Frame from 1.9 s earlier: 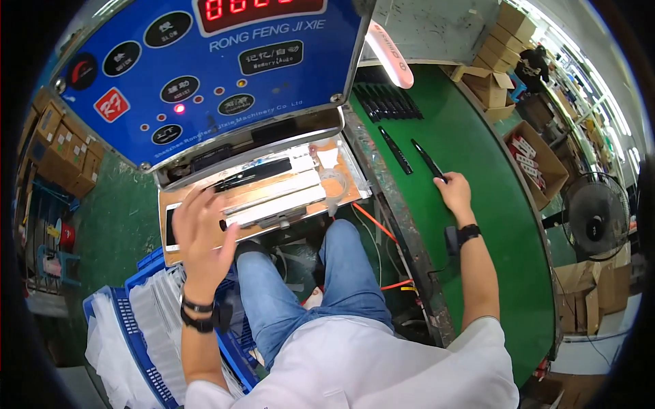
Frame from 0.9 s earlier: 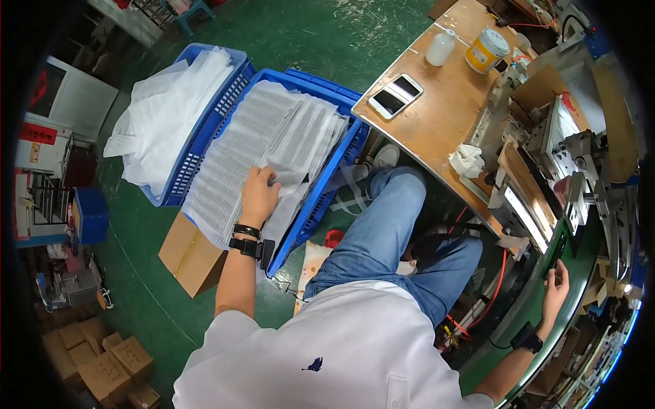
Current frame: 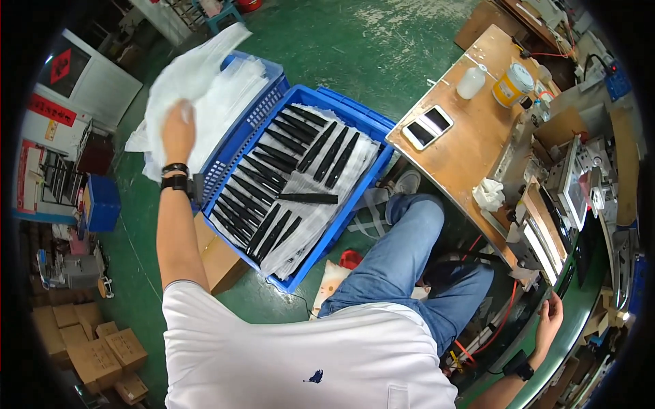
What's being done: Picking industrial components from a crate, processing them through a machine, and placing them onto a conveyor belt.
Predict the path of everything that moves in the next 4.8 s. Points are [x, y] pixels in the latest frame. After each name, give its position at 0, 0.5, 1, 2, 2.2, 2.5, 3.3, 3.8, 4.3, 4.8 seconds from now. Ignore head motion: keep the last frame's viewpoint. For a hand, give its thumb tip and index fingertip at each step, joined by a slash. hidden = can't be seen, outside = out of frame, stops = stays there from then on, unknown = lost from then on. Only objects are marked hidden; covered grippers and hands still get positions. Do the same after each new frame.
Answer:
long black plastic casing: [554, 215] [554, 215] [554, 215] [577, 303] [562, 319] [563, 310] [566, 286] stops
long black plastic casing: [308, 198] [308, 198] [307, 193] [554, 221] [549, 216] [549, 216] [549, 216] [549, 216] [557, 215] [560, 312]
long black plastic casing: [316, 147] [316, 147] [316, 147] [316, 147] [316, 147] [316, 147] [316, 147] [296, 151] [376, 189] [438, 204]
white foam sheet: [189, 87] [210, 127] stops
left hand: [189, 107]/[183, 102] [255, 143]/[251, 142] [307, 201]/[308, 189] [548, 229]/[561, 219] [542, 237]/[560, 226] [397, 186]/[402, 170] [338, 163]/[328, 160] [295, 156]/[299, 140] [366, 192]/[383, 169] [440, 215]/[446, 192]
right hand: [548, 300]/[552, 292] [547, 310]/[551, 302] [562, 279]/[569, 267] [567, 312]/[571, 311] [547, 330]/[550, 331] [548, 312]/[551, 312] [560, 313]/[564, 305] [563, 263]/[571, 249] [561, 250]/[568, 240] [553, 322]/[554, 326]

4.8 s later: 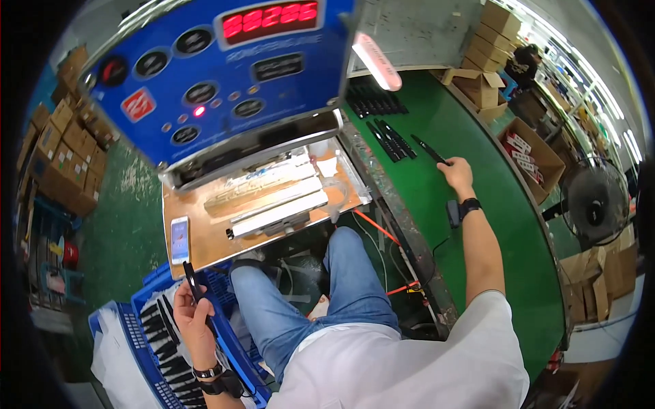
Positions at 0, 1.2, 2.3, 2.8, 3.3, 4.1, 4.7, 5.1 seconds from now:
long black plastic casing: [198, 294] [263, 179] [263, 179] [260, 174] [425, 146] hidden hidden hidden
long black plastic casing: [171, 315] [171, 315] [153, 332] [154, 248] [261, 180] [247, 189] stops
long black plastic casing: [177, 311] [177, 311] [177, 311] [177, 311] [177, 311] [177, 311] [167, 317] [171, 338]
left hand: [203, 299]/[193, 283] [180, 272]/[171, 264] [148, 330]/[142, 323] [157, 265]/[147, 250] [258, 193]/[247, 187] [167, 310]/[165, 309] [175, 320]/[172, 321] [166, 335]/[164, 328]
right hand: [440, 162]/[447, 160] [438, 179]/[441, 157] [355, 176]/[344, 151] [298, 178]/[297, 159] [441, 166]/[443, 158] [442, 140]/[442, 130] [385, 156]/[374, 139] [305, 177]/[300, 158]

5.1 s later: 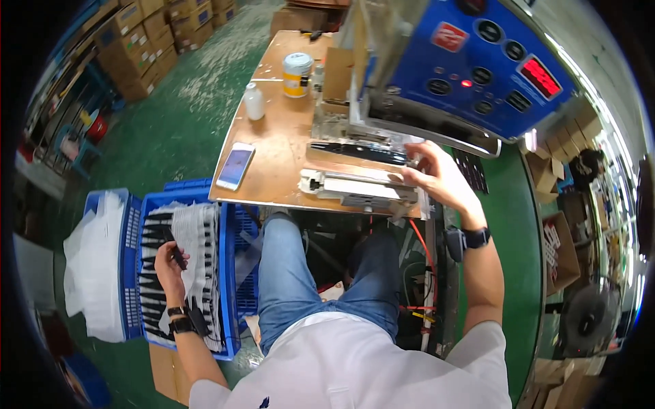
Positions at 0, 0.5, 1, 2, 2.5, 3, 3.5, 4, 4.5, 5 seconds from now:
long black plastic casing: [360, 152] [413, 157] [504, 207] hidden hidden hidden hidden hidden hidden hidden
long black plastic casing: [175, 251] [303, 157] [367, 150] [367, 150] [367, 150] [367, 150] [367, 150] [367, 150] [400, 148] [482, 219]
long black plastic casing: [181, 316] [181, 316] [181, 316] [181, 316] [181, 316] [181, 316] [178, 315] [135, 266] [272, 159] [342, 151]
narrow white foam strip: [166, 320] hidden hidden [164, 315] [78, 241] [139, 277] stops
left hand: [170, 246]/[173, 237] [299, 172]/[295, 154] [361, 178]/[372, 145] [188, 276]/[183, 276] [88, 245]/[87, 246] [165, 293]/[163, 294] [181, 306]/[176, 293] [115, 270]/[117, 264] [250, 172]/[249, 155] [344, 163]/[343, 140]
right hand: [408, 171]/[409, 153] [438, 182]/[442, 167] [503, 224]/[506, 224] [498, 175]/[502, 163] [498, 197]/[500, 184] [480, 191]/[480, 178] [456, 196]/[453, 184] [430, 176]/[430, 158] [425, 171]/[429, 158] [485, 242]/[489, 240]

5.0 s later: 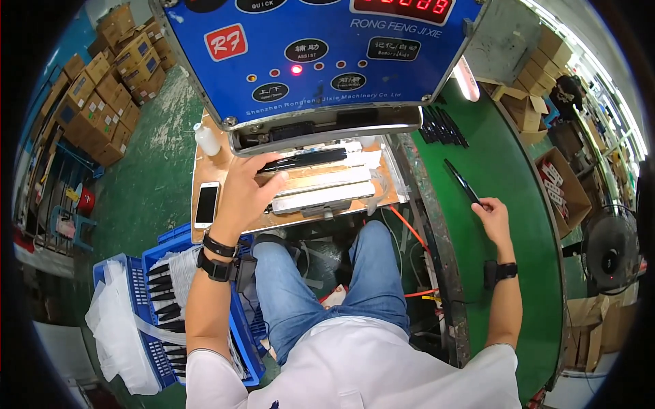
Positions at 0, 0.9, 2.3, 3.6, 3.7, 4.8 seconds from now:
long black plastic casing: [463, 183] hidden hidden [445, 161] stops
long black plastic casing: [299, 161] [355, 123] [401, 149] hidden hidden [430, 166]
long black plastic casing: [208, 357] [208, 357] [273, 169] [343, 130] [343, 130] [310, 159]
long black plastic casing: [216, 355] [216, 355] [216, 355] [216, 355] [214, 352] [199, 267]
left hand: [285, 179]/[279, 157] [191, 338]/[185, 333] [242, 186]/[234, 171] [207, 338]/[204, 341] [214, 347]/[210, 351] [197, 293]/[193, 278]
right hand: [474, 206]/[478, 202] [461, 171]/[470, 165] [424, 170]/[428, 157] [473, 178]/[473, 165] [465, 170]/[463, 159] [343, 166]/[342, 147]

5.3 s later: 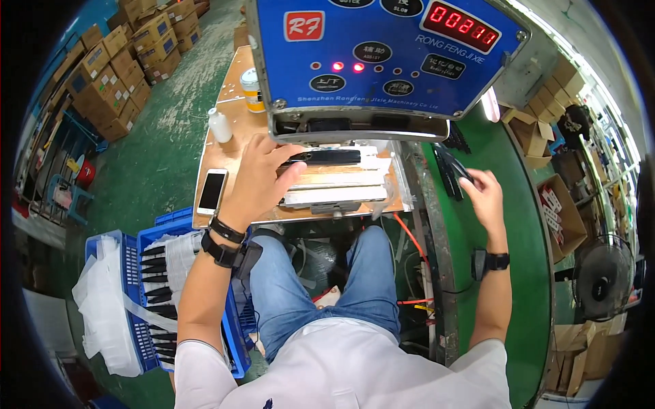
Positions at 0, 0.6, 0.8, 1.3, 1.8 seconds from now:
long black plastic casing: [455, 166] [463, 181] [461, 174] stops
long black plastic casing: hidden [159, 311] [159, 311] [171, 312] [182, 237]
left hand: [298, 172]/[296, 154] [207, 264]/[199, 254] [167, 307]/[167, 302] [165, 314]/[165, 313] [181, 252]/[175, 238]
right hand: [463, 184]/[469, 175] [477, 198]/[481, 190] [480, 189]/[485, 176] [469, 193]/[468, 180] [356, 167]/[356, 148]

